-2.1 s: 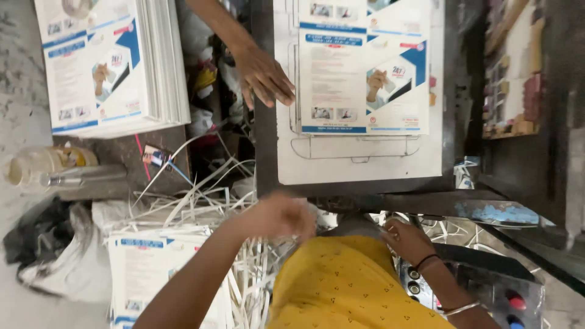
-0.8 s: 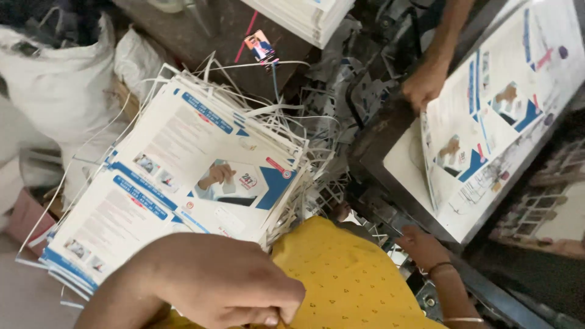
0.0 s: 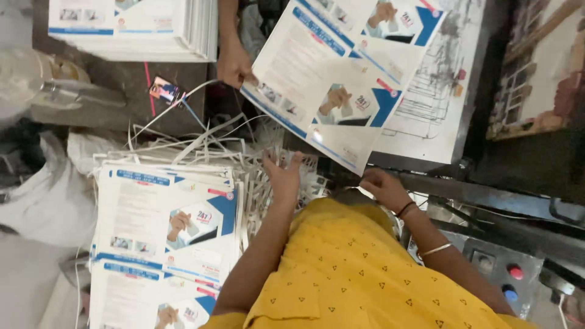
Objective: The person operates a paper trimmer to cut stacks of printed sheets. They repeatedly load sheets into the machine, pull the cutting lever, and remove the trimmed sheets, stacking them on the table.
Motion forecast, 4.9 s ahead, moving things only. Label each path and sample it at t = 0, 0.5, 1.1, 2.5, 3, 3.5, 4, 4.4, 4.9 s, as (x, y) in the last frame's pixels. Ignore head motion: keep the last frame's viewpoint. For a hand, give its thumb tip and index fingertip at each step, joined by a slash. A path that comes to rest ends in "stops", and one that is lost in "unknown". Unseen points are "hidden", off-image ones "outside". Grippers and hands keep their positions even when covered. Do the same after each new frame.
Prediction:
printed brochure sheet: (346, 59) (368, 62) (294, 108) (201, 248) (197, 238) stops
left hand: (300, 155)/(270, 150) (303, 102)/(295, 106) (206, 125)/(198, 125) (142, 304)/(115, 328) (209, 213)/(177, 222) stops
right hand: (362, 186)/(363, 177) (376, 177)/(376, 170) (377, 146)/(358, 161) (284, 161)/(267, 152) (355, 184)/(348, 155) (481, 232)/(472, 195) (484, 233)/(470, 190) (483, 234)/(471, 189) (480, 234)/(472, 184)

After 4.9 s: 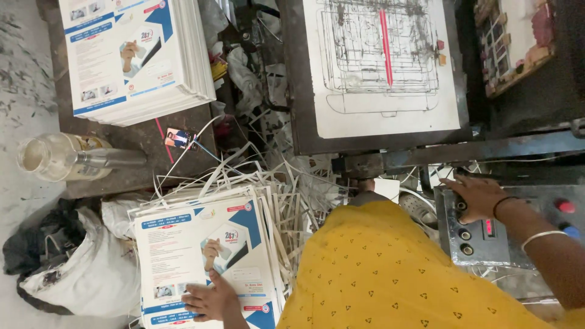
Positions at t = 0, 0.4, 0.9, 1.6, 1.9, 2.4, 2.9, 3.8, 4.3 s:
right hand: (464, 227)/(442, 180) (465, 227)/(443, 186) (467, 217)/(449, 179) (465, 221)/(447, 180) (468, 220)/(446, 181) (438, 220)/(453, 185) (424, 230)/(455, 200) (427, 238)/(455, 212) (442, 229)/(466, 207)

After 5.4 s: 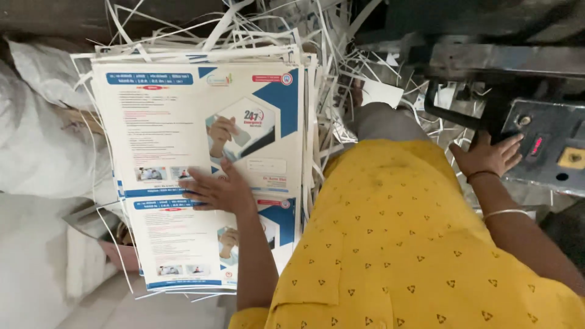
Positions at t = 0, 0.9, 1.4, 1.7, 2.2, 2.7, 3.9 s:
printed brochure sheet: hidden hidden outside outside (248, 188) (231, 210) (223, 213)
left hand: (224, 164)/(189, 175) (446, 28)/outside outside outside (153, 282)/(157, 280) (170, 279)/(150, 299) (202, 183)/(167, 198)
right hand: (451, 152)/(483, 140) (514, 89)/(508, 86) (507, 103)/(496, 99) (505, 75)/(461, 87) (357, 93)/(332, 78) (341, 112)/(292, 73) (277, 169)/(250, 139)

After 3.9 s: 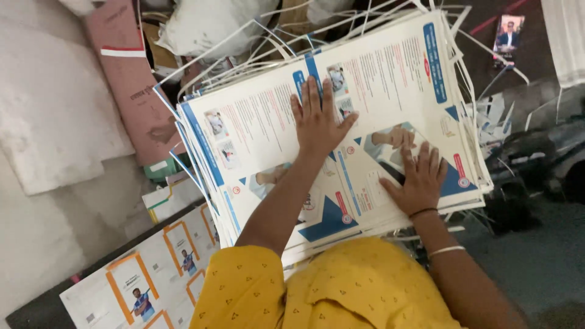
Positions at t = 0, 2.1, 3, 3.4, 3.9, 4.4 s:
printed brochure sheet: hidden hidden outside (509, 176) hidden hidden
single cut brochure piece: hidden hidden hidden (577, 281) (583, 273) outside
white paper trim strips: hidden hidden outside (464, 308) (526, 286) outside
left hand: (355, 112)/(324, 79) (454, 166)/(482, 143) outside (538, 105)/(525, 84) unknown
right hand: (381, 177)/(407, 143) (478, 314)/(471, 312) (495, 326)/(485, 316) (478, 276)/(459, 257) (564, 289)/(576, 287) outside

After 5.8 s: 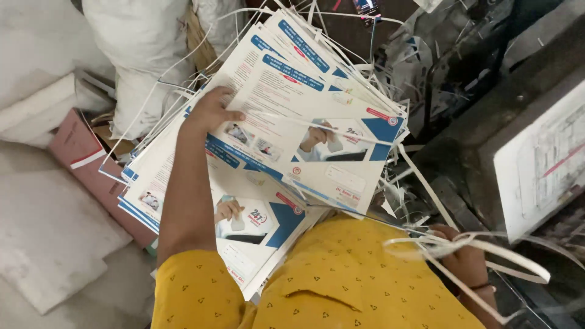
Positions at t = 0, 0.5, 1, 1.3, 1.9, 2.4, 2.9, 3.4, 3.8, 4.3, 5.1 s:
single cut brochure piece: (306, 133) (295, 114) (297, 113) (300, 99) (300, 99) (300, 99) (300, 99) hidden hidden hidden hidden
white paper trim strips: (457, 245) (478, 272) (473, 253) (455, 238) hidden hidden hidden hidden hidden hidden hidden
printed brochure sheet: outside outside hidden hidden hidden outside (499, 113) (335, 167) (315, 161) (305, 163) (311, 164)
left hand: (242, 119)/(230, 90) (216, 81)/(218, 59) (279, 122)/(243, 95) (291, 138)/(264, 118) (383, 126)/(377, 99) outside (417, 83)/(415, 71) (192, 210)/(187, 200) (200, 175)/(159, 171) (209, 179)/(178, 165) (226, 168)/(190, 168)
right hand: (440, 237)/(435, 225) (452, 291)/(461, 299) (436, 251)/(454, 242) (431, 242)/(453, 231) (451, 230)/(450, 226) (459, 238)/(457, 232) (503, 213)/(467, 207) (455, 129)/(443, 119) (436, 164)/(433, 114) (424, 165)/(404, 126) (425, 168)/(407, 142)

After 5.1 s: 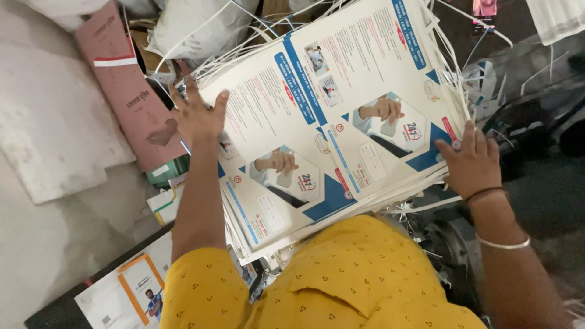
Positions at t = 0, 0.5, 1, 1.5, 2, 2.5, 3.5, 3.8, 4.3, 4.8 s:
printed brochure sheet: (582, 229) (582, 229) (582, 229) (582, 229) (582, 229) (582, 229) (439, 175) (486, 200) (421, 178) (565, 185)
left hand: (228, 94)/(187, 79) (222, 90)/(169, 83) (367, 105)/(335, 72) (364, 110)/(336, 79) unknown
right hand: (441, 177)/(436, 142) (383, 194)/(399, 155) (382, 191)/(399, 152) (444, 214)/(468, 192) (503, 283)/(502, 270) (513, 295)/(509, 287) (581, 271)/(568, 255) outside (520, 208)/(513, 199) (569, 298)/(549, 279)

